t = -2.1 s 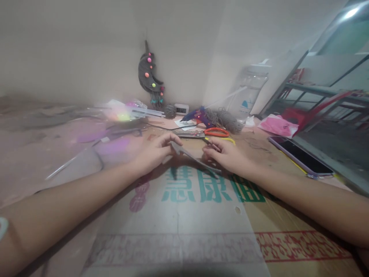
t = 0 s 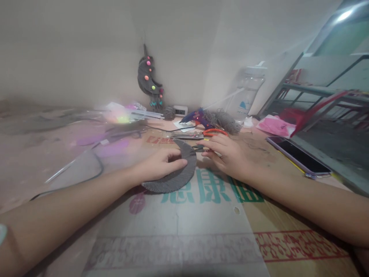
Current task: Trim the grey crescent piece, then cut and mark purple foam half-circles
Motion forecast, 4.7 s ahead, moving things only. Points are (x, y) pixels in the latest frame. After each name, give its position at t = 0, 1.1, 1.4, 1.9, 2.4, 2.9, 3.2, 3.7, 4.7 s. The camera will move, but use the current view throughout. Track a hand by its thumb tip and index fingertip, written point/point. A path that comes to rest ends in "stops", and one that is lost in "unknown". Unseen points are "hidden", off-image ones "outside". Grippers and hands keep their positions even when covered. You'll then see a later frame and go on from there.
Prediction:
grey yarn-wrapped crescent: (184, 175) (183, 179) (182, 182) stops
left hand: (189, 162)/(180, 168) (187, 165)/(178, 170) (185, 169)/(182, 174) (184, 170)/(186, 174) (186, 171)/(182, 174) (185, 171)/(185, 174) (186, 171)/(183, 174) (188, 164)/(185, 171) (189, 166)/(180, 173)

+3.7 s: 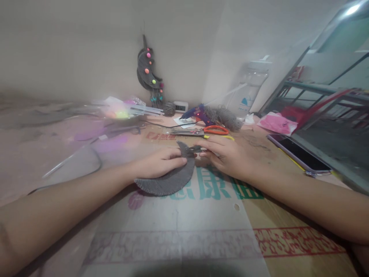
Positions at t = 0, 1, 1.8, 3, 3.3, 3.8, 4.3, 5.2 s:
left hand: (188, 160)/(185, 167) (189, 162)/(179, 170) (189, 162)/(176, 170) (189, 162)/(175, 170) (189, 161)/(176, 169) (191, 163)/(176, 172) (190, 165)/(182, 174) (191, 164)/(179, 173)

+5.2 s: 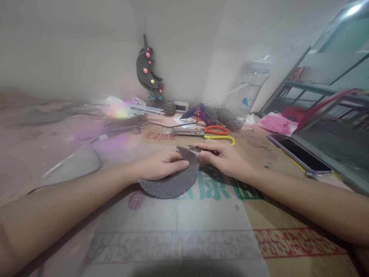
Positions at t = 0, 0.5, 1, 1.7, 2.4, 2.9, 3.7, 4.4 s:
grey yarn-wrapped crescent: (186, 178) (186, 179) (186, 178) (187, 163) (186, 158) (186, 156) (188, 158) (188, 160)
small thread snips: (198, 149) (199, 150) (200, 145) (205, 141) (198, 155) (193, 159) (195, 159) (196, 161)
left hand: (191, 164)/(179, 173) (191, 164)/(177, 173) (191, 163)/(176, 171) (188, 143)/(177, 160) (185, 142)/(179, 155) (182, 140)/(181, 155) (183, 142)/(181, 157) (185, 144)/(181, 158)
right hand: (198, 153)/(190, 148) (198, 153)/(190, 150) (200, 149)/(192, 142) (201, 143)/(195, 138) (198, 160)/(193, 152) (196, 161)/(193, 157) stops

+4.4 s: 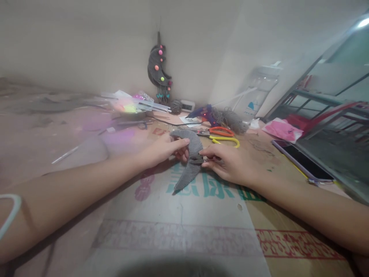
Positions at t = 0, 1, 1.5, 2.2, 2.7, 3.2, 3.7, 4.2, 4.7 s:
grey yarn-wrapped crescent: (194, 158) (195, 158) (195, 159) (196, 159) (195, 153) (196, 147) (196, 148) (197, 145) (200, 156)
small thread snips: (201, 159) (202, 160) (202, 160) (205, 157) (213, 142) (211, 146) (210, 147) (210, 148) (214, 145)
left hand: (192, 142)/(188, 155) (193, 143)/(188, 154) (193, 143)/(188, 155) (195, 143)/(188, 156) (192, 137)/(186, 151) (192, 135)/(186, 150) (194, 140)/(188, 150) (196, 149)/(193, 151) (188, 132)/(194, 145)
right hand: (204, 162)/(199, 156) (203, 163)/(199, 159) (204, 162)/(201, 158) (205, 160)/(202, 155) (210, 146)/(206, 140) (203, 149)/(206, 155) (203, 151)/(206, 155) (203, 151)/(203, 155) (207, 151)/(214, 157)

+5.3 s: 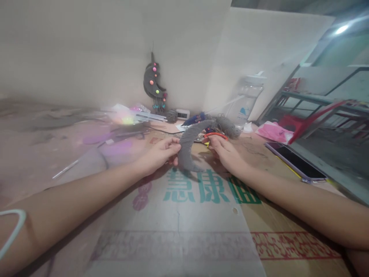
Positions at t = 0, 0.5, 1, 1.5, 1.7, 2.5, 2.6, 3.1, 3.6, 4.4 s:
grey yarn-wrapped crescent: (186, 143) (190, 154) (186, 154) stops
small thread snips: (210, 143) (205, 148) (201, 153) stops
left hand: (184, 146)/(181, 148) (191, 155)/(189, 153) (190, 153)/(186, 154) (191, 155)/(188, 155) (191, 156)/(189, 155) (190, 155)/(187, 156) (190, 154)/(187, 156) (190, 154)/(188, 155) stops
right hand: (211, 137)/(204, 144) (203, 151)/(199, 151) (203, 155)/(196, 149) (203, 156)/(196, 150) (203, 156)/(196, 150) (204, 155)/(195, 151) (204, 155)/(195, 151) (203, 155)/(196, 148) (202, 157)/(197, 151) (203, 156)/(196, 152)

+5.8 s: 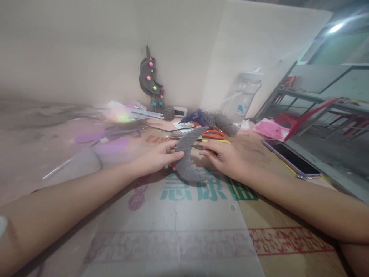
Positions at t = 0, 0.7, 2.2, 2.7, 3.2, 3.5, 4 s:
left hand: (188, 154)/(186, 155) (188, 154)/(186, 153) (188, 148)/(187, 152) (188, 147)/(185, 154) stops

